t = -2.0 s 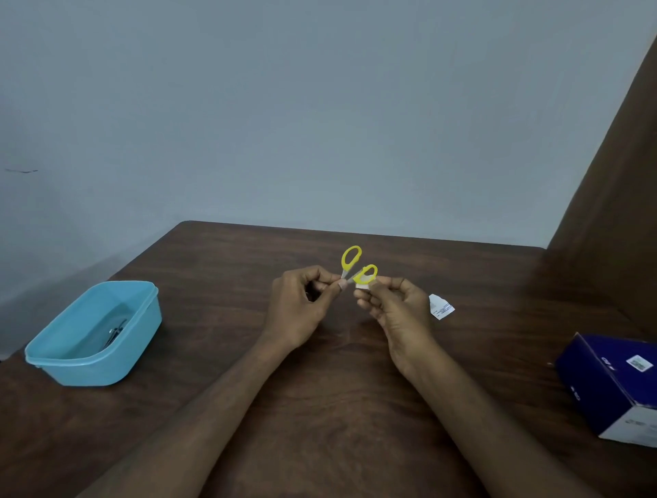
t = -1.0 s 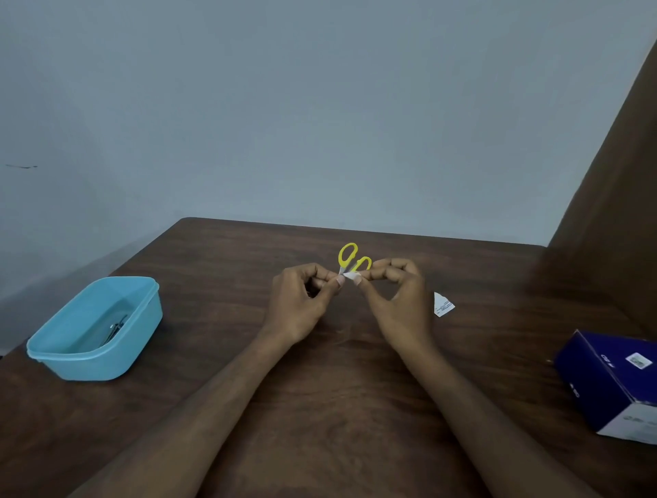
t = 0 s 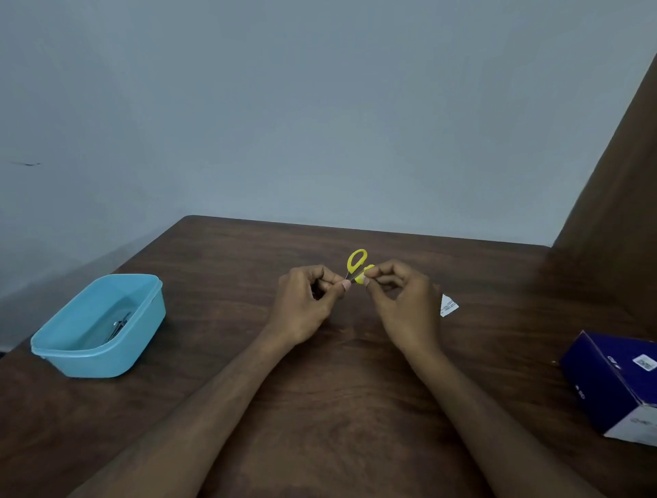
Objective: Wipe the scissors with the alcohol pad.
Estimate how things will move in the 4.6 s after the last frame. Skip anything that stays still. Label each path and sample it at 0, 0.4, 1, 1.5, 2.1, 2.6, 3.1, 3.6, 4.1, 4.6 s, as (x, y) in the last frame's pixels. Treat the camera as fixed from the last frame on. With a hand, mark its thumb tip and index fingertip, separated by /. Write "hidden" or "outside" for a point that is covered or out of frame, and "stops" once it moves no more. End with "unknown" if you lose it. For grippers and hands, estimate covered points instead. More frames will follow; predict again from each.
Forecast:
small yellow-handled scissors: (355, 270) (363, 278) (362, 280) (366, 270) (327, 260) (334, 265) (367, 282) (373, 287) (361, 279) (369, 295)
white alcohol pad: (360, 278) (392, 258) (356, 270) (364, 285) (368, 276) (375, 276) (400, 251) (392, 264) (372, 276) (381, 269)
left hand: (347, 281)/(344, 290) (354, 288)/(348, 298) (352, 293)/(343, 301) (351, 277)/(352, 286) (339, 271)/(343, 275) (344, 276)/(345, 281) (359, 291)/(356, 303) (362, 301)/(354, 284) (351, 292)/(350, 285) (358, 298)/(359, 293)
right hand: (364, 280)/(367, 278) (398, 257)/(410, 260) (365, 272)/(389, 270) (369, 282)/(385, 276) (380, 272)/(393, 267) (384, 271)/(393, 268) (401, 260)/(416, 247) (399, 268)/(412, 261) (380, 274)/(390, 273) (390, 268)/(399, 265)

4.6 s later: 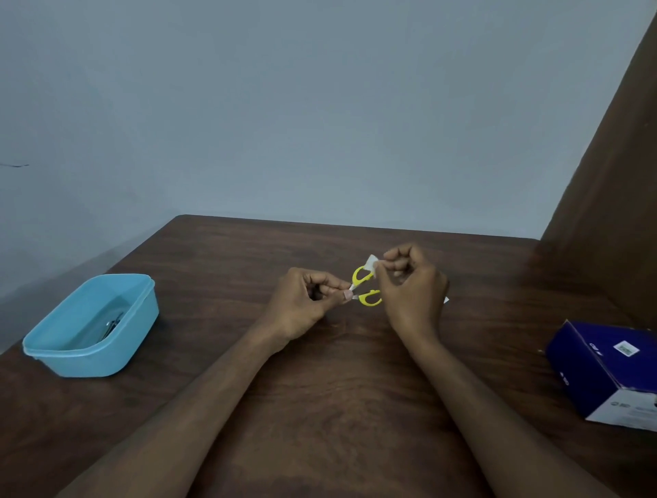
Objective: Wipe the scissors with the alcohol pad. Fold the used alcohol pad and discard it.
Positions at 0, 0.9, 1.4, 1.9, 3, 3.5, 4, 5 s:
small yellow-handled scissors: (360, 290) (361, 282) (350, 289) (308, 296) (89, 329) hidden hidden hidden
white alcohol pad: (372, 264) (366, 297) (361, 304) (332, 307) (199, 342) (201, 337) (348, 333) (474, 286)
left hand: (349, 294)/(350, 288) (349, 291)/(353, 283) (333, 284)/(330, 258) (306, 281)/(308, 274) (85, 318)/(72, 310) (88, 279)/(85, 283) (288, 328)/(298, 309) (436, 294)/(413, 290)
right hand: (380, 263)/(389, 260) (373, 288)/(360, 283) (370, 298)/(358, 288) (342, 302)/(335, 301) (213, 338)/(207, 333) (215, 333)/(209, 326) (358, 335)/(350, 324) (471, 289)/(483, 275)

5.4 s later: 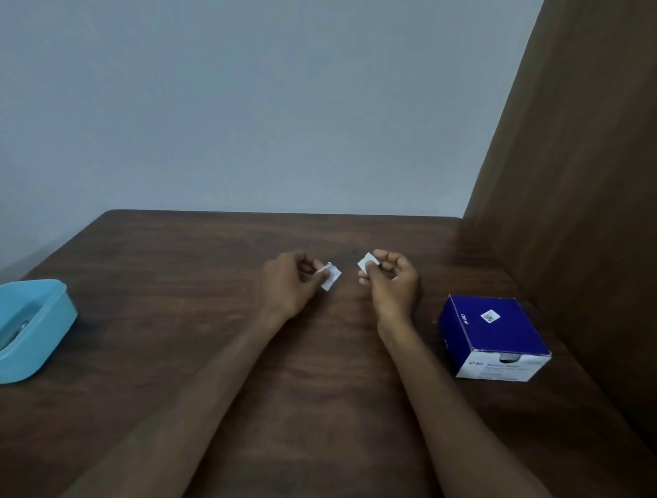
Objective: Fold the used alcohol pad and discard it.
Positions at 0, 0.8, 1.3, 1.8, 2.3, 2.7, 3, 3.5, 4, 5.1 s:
white alcohol pad: (368, 262) (332, 258) (328, 254) (328, 252) (318, 260) (322, 263) hidden hidden hidden (318, 262)
printed alcohol pad wrapper: (330, 275) (304, 272) (308, 270) (303, 268) (302, 271) (305, 277) (314, 276) (310, 268) (309, 271) (302, 269)
left hand: (327, 271)/(318, 273) (312, 276)/(299, 265) (301, 270)/(301, 252) (309, 273)/(298, 262) (310, 276)/(301, 264) (311, 284)/(306, 269) (308, 273)/(311, 263) (301, 261)/(304, 259) (314, 286)/(313, 254) (314, 278)/(308, 254)
right hand: (370, 265)/(376, 256) (332, 255)/(337, 252) (333, 253)/(335, 251) (340, 264)/(327, 255) (315, 273)/(315, 265) (314, 281)/(316, 275) (323, 275)/(327, 279) (308, 271)/(310, 271) (313, 272)/(315, 272) (318, 263)/(323, 267)

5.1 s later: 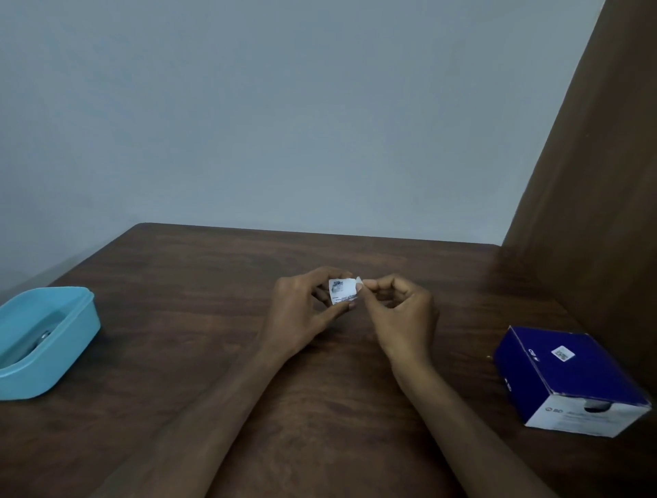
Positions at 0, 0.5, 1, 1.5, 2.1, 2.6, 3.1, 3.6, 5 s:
left hand: (354, 301)/(348, 274) (353, 304)/(347, 280) (343, 288)/(343, 271) (344, 292)/(344, 277) (339, 285)/(345, 279) (340, 288)/(345, 280) (345, 292)/(344, 277) (343, 294)/(345, 285) (349, 292)/(349, 283)
right hand: (359, 284)/(365, 288) (354, 287)/(359, 286) (357, 288)/(362, 283) (348, 290)/(365, 278) (351, 294)/(363, 285) (353, 292)/(370, 281) (351, 286)/(363, 281) (359, 292)/(358, 289) (351, 294)/(357, 287)

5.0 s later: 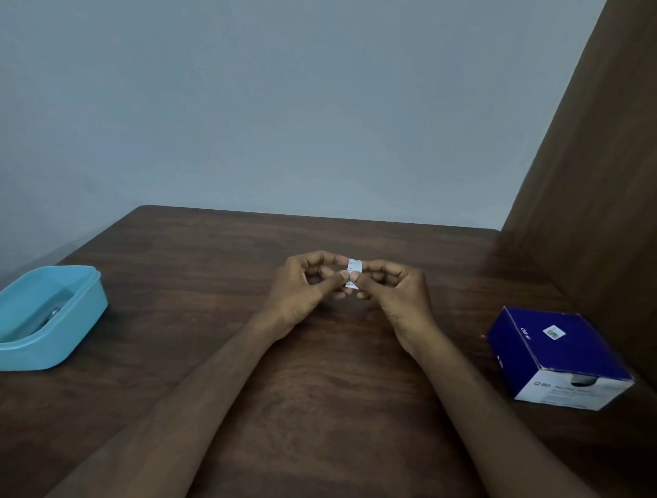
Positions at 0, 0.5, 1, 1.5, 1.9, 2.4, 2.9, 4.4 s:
printed alcohol pad wrapper: (354, 271) (350, 274) (348, 279) (354, 274) (356, 276) (359, 291) (400, 414) hidden
left hand: (348, 273)/(349, 265) (347, 277)/(347, 273) (341, 280)/(343, 275) (346, 279)/(348, 269) (345, 277)/(339, 264) (324, 320)/(314, 295) (389, 444)/(346, 358) outside
right hand: (350, 275)/(356, 268) (354, 276)/(354, 263) (355, 280)/(351, 275) (353, 278)/(361, 264) (352, 277)/(353, 275) (357, 293)/(352, 294) (393, 420)/(393, 413) outside

